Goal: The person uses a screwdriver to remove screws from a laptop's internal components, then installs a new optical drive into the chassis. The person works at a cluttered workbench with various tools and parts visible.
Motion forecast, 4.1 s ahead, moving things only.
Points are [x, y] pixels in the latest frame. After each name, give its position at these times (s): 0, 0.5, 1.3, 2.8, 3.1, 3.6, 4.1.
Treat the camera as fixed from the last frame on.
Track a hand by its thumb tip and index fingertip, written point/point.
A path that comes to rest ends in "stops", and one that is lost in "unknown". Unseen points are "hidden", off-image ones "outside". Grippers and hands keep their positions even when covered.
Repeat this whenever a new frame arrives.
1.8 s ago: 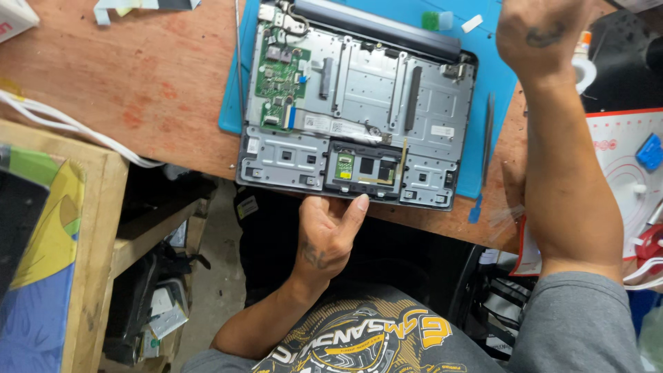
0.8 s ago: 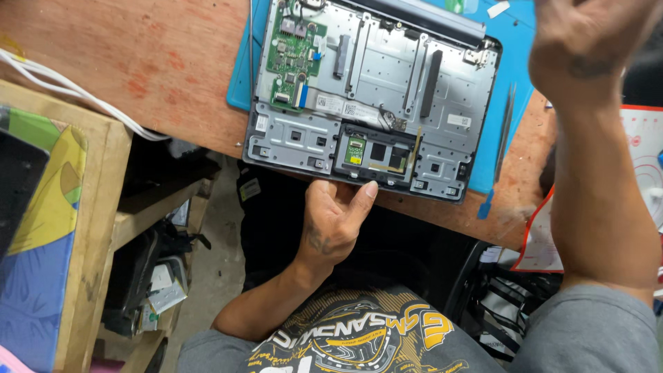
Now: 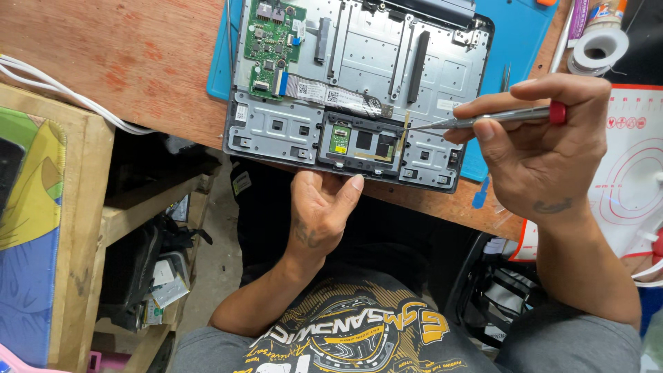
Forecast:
silver precision screwdriver with red cap: [492, 120] [483, 121] [464, 132] [449, 128] [447, 129] [447, 124] [442, 133]
left hand: [360, 181]/[363, 171] [359, 181]/[365, 168] [361, 180]/[364, 161] [358, 177]/[359, 158] [358, 177]/[362, 166] stops
right hand: [482, 117]/[526, 90] [475, 118]/[515, 90] [449, 132]/[490, 104] [435, 120]/[456, 98] [436, 124]/[448, 102] [429, 134]/[461, 109] [421, 134]/[447, 118]

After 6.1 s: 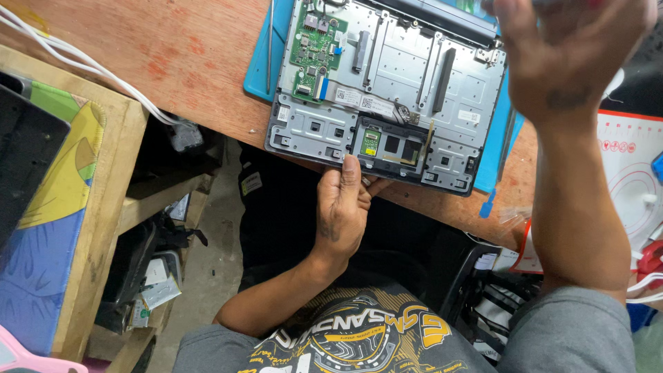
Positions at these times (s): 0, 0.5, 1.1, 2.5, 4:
silver precision screwdriver with red cap: [549, 5] [441, 109] [437, 113] [400, 100] [412, 103]
left hand: [350, 157]/[369, 188] [345, 156]/[371, 177] [344, 158]/[374, 176] stops
right hand: outside [430, 114]/[471, 93] [429, 119]/[463, 98] [386, 101]/[404, 77] [404, 111]/[427, 87]

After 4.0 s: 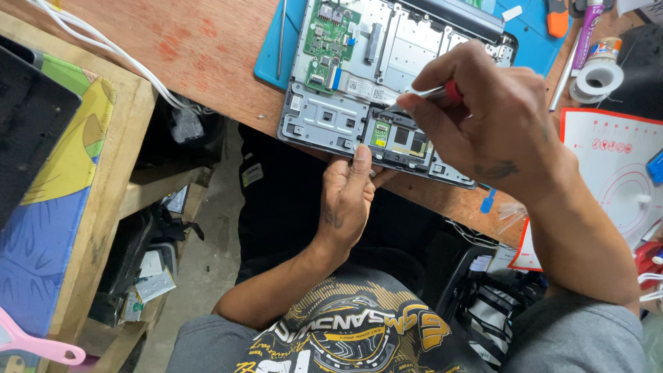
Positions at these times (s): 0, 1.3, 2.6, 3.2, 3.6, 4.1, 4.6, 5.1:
opened laptop chassis: [399, 78] [409, 83] [418, 91] [428, 91] stops
silver precision screwdriver with red cap: [420, 99] [622, 141] [636, 147] [624, 142] [612, 140] [604, 133] [583, 125] [581, 124]
left hand: [361, 148]/[384, 172] [392, 158]/[401, 154] [384, 166]/[386, 150] [377, 198]/[369, 167] [374, 212]/[363, 170] outside [402, 98]/[415, 29] [401, 102]/[416, 35]
right hand: [411, 107]/[435, 84] [615, 144]/outside [635, 148]/outside [613, 144]/outside [604, 144]/[656, 133] [588, 142]/[645, 122] [575, 126]/[622, 119] [571, 123]/[616, 116]

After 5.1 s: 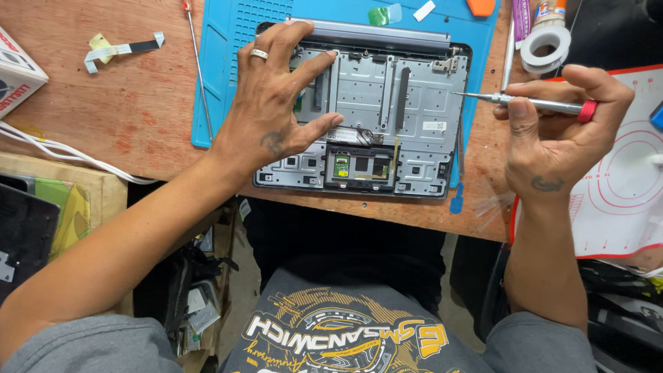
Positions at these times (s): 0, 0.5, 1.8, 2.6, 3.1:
silver precision screwdriver with red cap: [527, 103] [528, 106] [527, 103] [511, 116] [558, 119]
left hand: [339, 124]/[329, 62] [334, 126]/[323, 58] [329, 118]/[323, 66] [243, 62]/[260, 42] [230, 42]/[247, 32]
right hand: [518, 103]/[561, 87] [518, 108]/[566, 89] [517, 106]/[565, 87] [503, 118]/[544, 100] [571, 139]/[565, 131]

